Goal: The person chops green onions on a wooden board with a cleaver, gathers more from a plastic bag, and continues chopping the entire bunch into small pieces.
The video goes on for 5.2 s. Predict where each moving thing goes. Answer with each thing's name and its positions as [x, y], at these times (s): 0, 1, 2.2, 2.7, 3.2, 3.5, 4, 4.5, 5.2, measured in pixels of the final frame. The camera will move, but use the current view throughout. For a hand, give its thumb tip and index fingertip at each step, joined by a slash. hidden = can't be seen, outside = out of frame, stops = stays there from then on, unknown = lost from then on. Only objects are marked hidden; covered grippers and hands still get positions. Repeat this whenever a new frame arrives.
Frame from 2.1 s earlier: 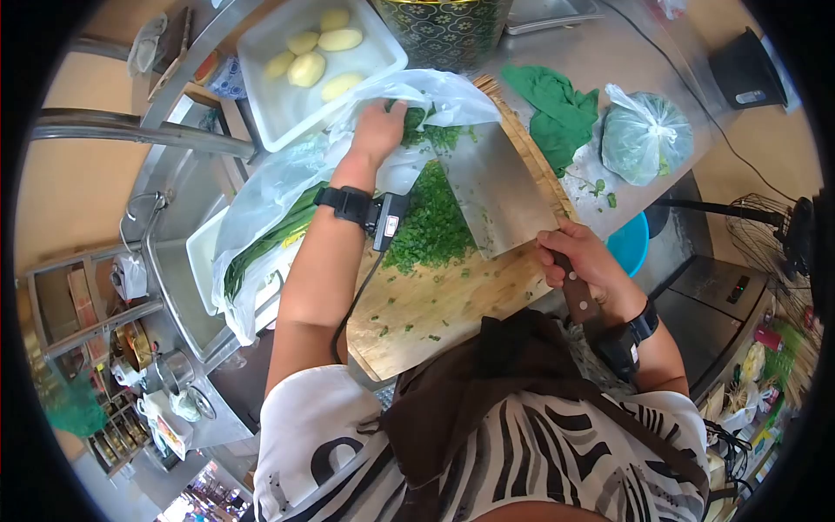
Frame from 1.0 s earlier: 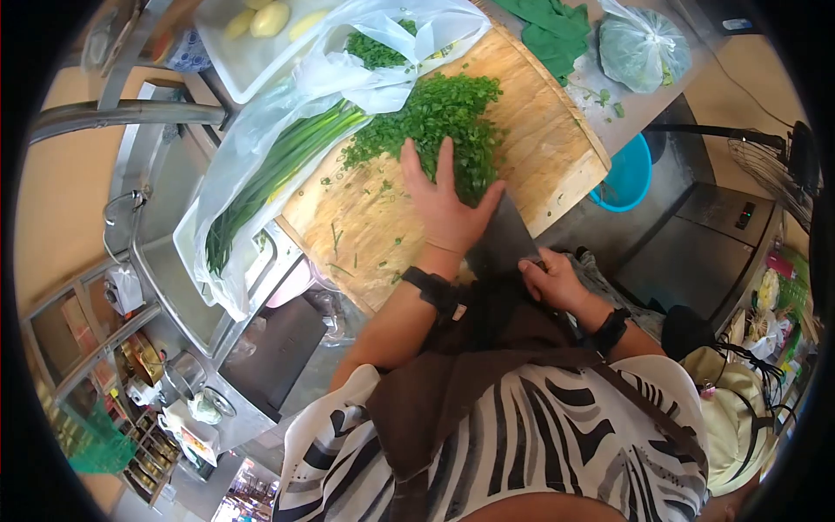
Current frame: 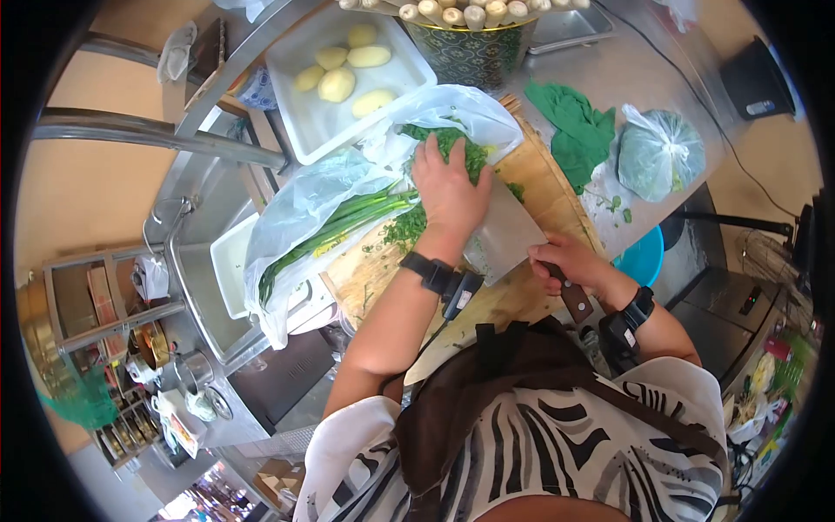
steel cleaver with wooden handle: [505, 231] [490, 183] [563, 226] [496, 287] [493, 259] [471, 217] [478, 207] [535, 230] [506, 223]
pile of chopped green onions: [454, 157] [424, 147] [463, 213] [461, 233] [451, 172] [444, 146] [426, 136] [427, 136] [436, 136]
left hand: [485, 170]/[460, 139] [471, 151]/[456, 120] [417, 234]/[400, 220] [491, 259]/[444, 230] [489, 208]/[441, 164] [458, 162]/[426, 126] [475, 177]/[487, 159] [470, 131]/[472, 128] [409, 224]/[392, 209]
right hand: [530, 250]/[538, 260] [518, 195]/[518, 206] [584, 276]/[580, 280] [515, 326]/[518, 331] [515, 289]/[515, 306] [491, 239]/[492, 251] [498, 222]/[506, 237] [577, 285]/[579, 296] [531, 267]/[530, 275]

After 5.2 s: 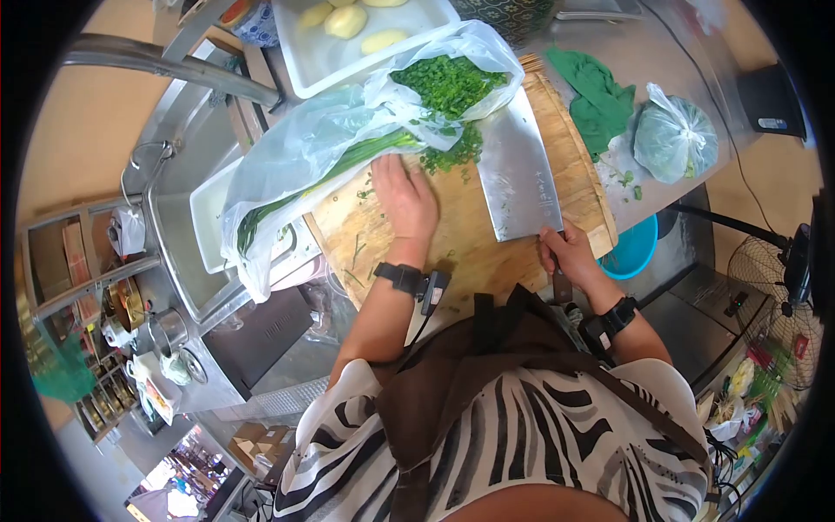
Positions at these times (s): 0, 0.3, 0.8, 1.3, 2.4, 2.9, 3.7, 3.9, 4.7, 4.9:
steel cleaver with wooden handle: [519, 180] [469, 206] [463, 236] [527, 155] [438, 238] [401, 238] [411, 307] [411, 348] [493, 270] [487, 276]
left hand: [414, 170]/[397, 151] [420, 162]/[394, 138] [443, 199]/[399, 171] [467, 57]/[460, 48] [349, 206]/[352, 188] [293, 175]/[314, 159] [349, 257]/[346, 250] [329, 249]/[328, 250] [381, 227]/[347, 205] [418, 245]/[381, 213]
right hand: [543, 229]/[540, 238] [502, 254]/[509, 263] [503, 291]/[511, 303] [552, 231]/[550, 237] [499, 271]/[503, 275] [504, 245]/[515, 243] [521, 296]/[532, 293] [511, 317]/[524, 311] [534, 310]/[531, 316] [513, 319]/[511, 324]

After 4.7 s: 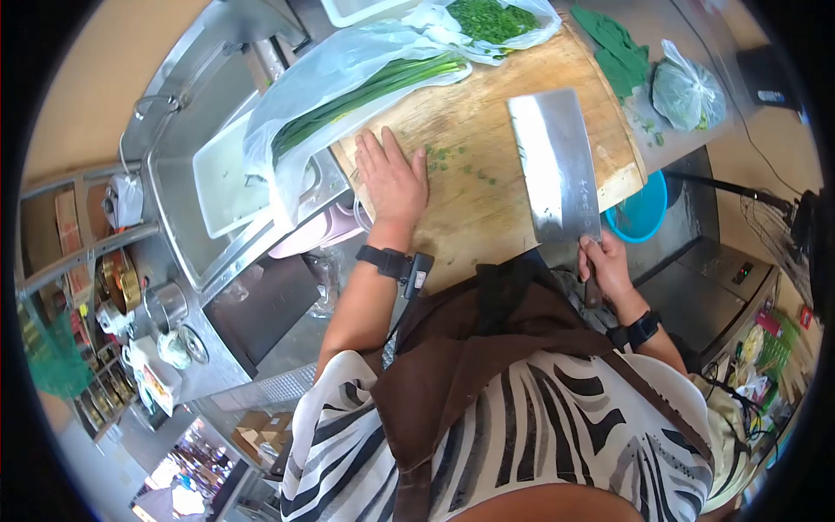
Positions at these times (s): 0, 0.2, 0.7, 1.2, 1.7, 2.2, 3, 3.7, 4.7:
steel cleaver with wooden handle: [556, 179] [546, 190] [544, 158] [623, 101] [602, 83] [602, 83] [602, 83] [602, 83] [577, 91]
pile of chopped green onions: [492, 20] [492, 20] [492, 20] [492, 20] [492, 20] [474, 7] [501, 21] [494, 10] outside
small translucent plastic bag: [488, 26] [488, 26] [488, 26] [488, 26] [481, 12] [468, 20] [501, 37] [498, 33] outside
left hand: [422, 154]/[385, 129] [462, 170]/[424, 136] [528, 139]/[508, 82] [502, 66]/[506, 47] [474, 42]/[473, 35] [461, 67]/[466, 59] [515, 80]/[505, 67] outside [460, 96]/[459, 75]
right hand: [582, 240]/[578, 247] [559, 252]/[557, 259] [546, 237]/[545, 250] [608, 167]/[600, 174] [595, 128]/[595, 123] [524, 10]/[521, 6] [572, 35]/[575, 34] outside [592, 146]/[602, 126]

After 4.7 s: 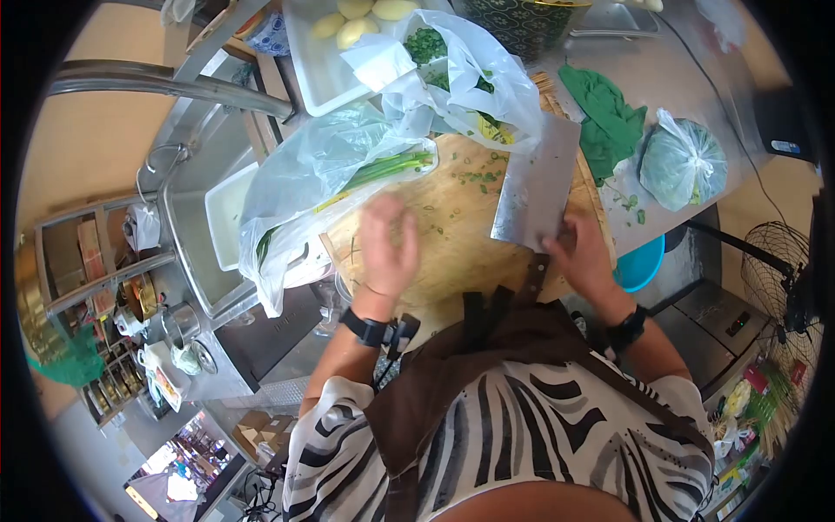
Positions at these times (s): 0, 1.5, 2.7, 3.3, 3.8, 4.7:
long translucent plastic bag: [313, 180] [313, 180] [310, 175] [276, 267] [278, 333] [274, 389]
bunch of long green onions: [350, 183] [349, 162] [353, 160] [304, 175] [350, 249] [290, 257]
left hand: [406, 217]/[402, 201] [352, 180]/[346, 140] [345, 173]/[354, 139] [329, 214]/[328, 172] [373, 289]/[367, 219] [300, 285]/[290, 242]
right hand: [551, 242]/[566, 221] [479, 266]/[471, 249] [456, 258]/[448, 243] [330, 236]/[349, 184] [369, 263]/[345, 236] [343, 246]/[316, 223]

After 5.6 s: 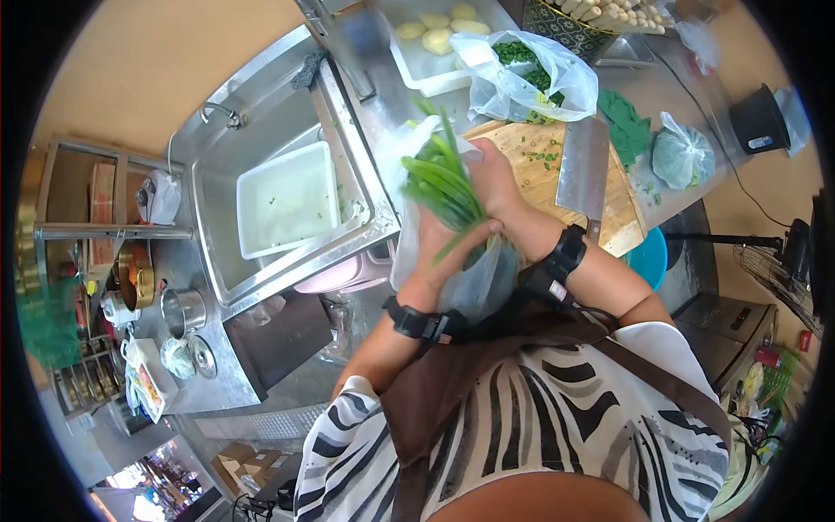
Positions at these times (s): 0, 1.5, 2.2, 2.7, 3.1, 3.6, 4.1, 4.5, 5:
bunch of long green onions: [450, 193] [402, 187] [438, 190] [466, 193] [461, 183] [431, 193] [414, 195] [420, 196] [421, 196]
left hand: [501, 244]/[479, 199] [419, 193]/[424, 167] [469, 210]/[460, 175] [495, 216]/[474, 172] [491, 212]/[472, 164] [452, 215]/[453, 175] [430, 215]/[439, 180] [439, 216]/[444, 181] [444, 223]/[455, 182]
right hand: [467, 158]/[461, 155] [477, 183]/[464, 174] [475, 190]/[470, 166] [485, 198]/[457, 146] [482, 196]/[467, 141] [485, 213]/[462, 156] [472, 199]/[463, 159] [470, 203]/[467, 183] [468, 208]/[472, 143]

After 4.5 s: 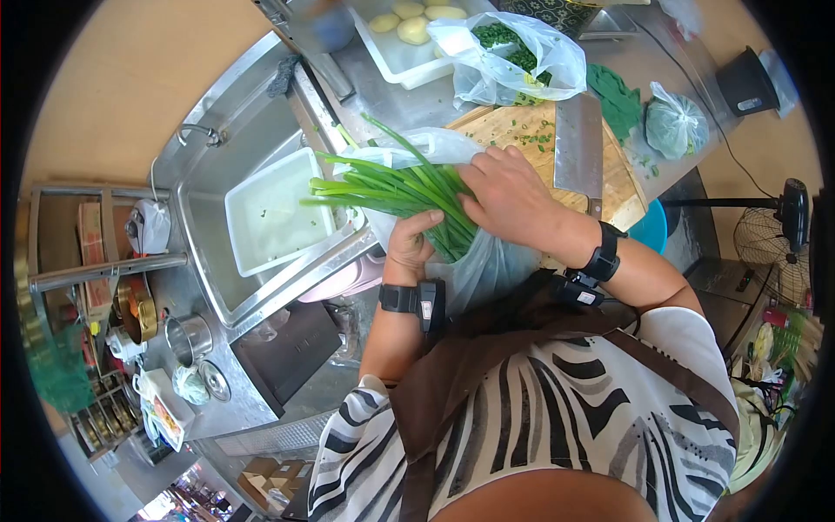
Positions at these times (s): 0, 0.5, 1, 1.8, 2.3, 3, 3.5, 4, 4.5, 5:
long translucent plastic bag: [467, 228] [469, 226] [471, 220] [466, 212] [469, 215] [475, 219] [490, 213] [466, 216] [486, 225] [545, 196]
bunch of long green onions: [415, 196] [417, 197] [420, 194] [447, 179] [389, 186] [383, 201] [422, 185] [437, 184] [440, 173] [461, 167]
left hand: [438, 216]/[438, 177] [444, 223]/[450, 177] [443, 220]/[454, 181] [487, 206]/[468, 165] [422, 188]/[424, 174] [433, 225]/[424, 185] [450, 197]/[446, 167] [468, 187]/[458, 172] [464, 170]/[468, 164] [491, 176]/[485, 152]
right hand: [469, 199]/[464, 178] [467, 203]/[463, 135] [487, 202]/[478, 137] [473, 193]/[456, 166] [474, 194]/[466, 158] [498, 118]/[484, 116] [513, 132]/[478, 129] [464, 167]/[470, 123] [511, 140]/[474, 124] [561, 108]/[530, 111]

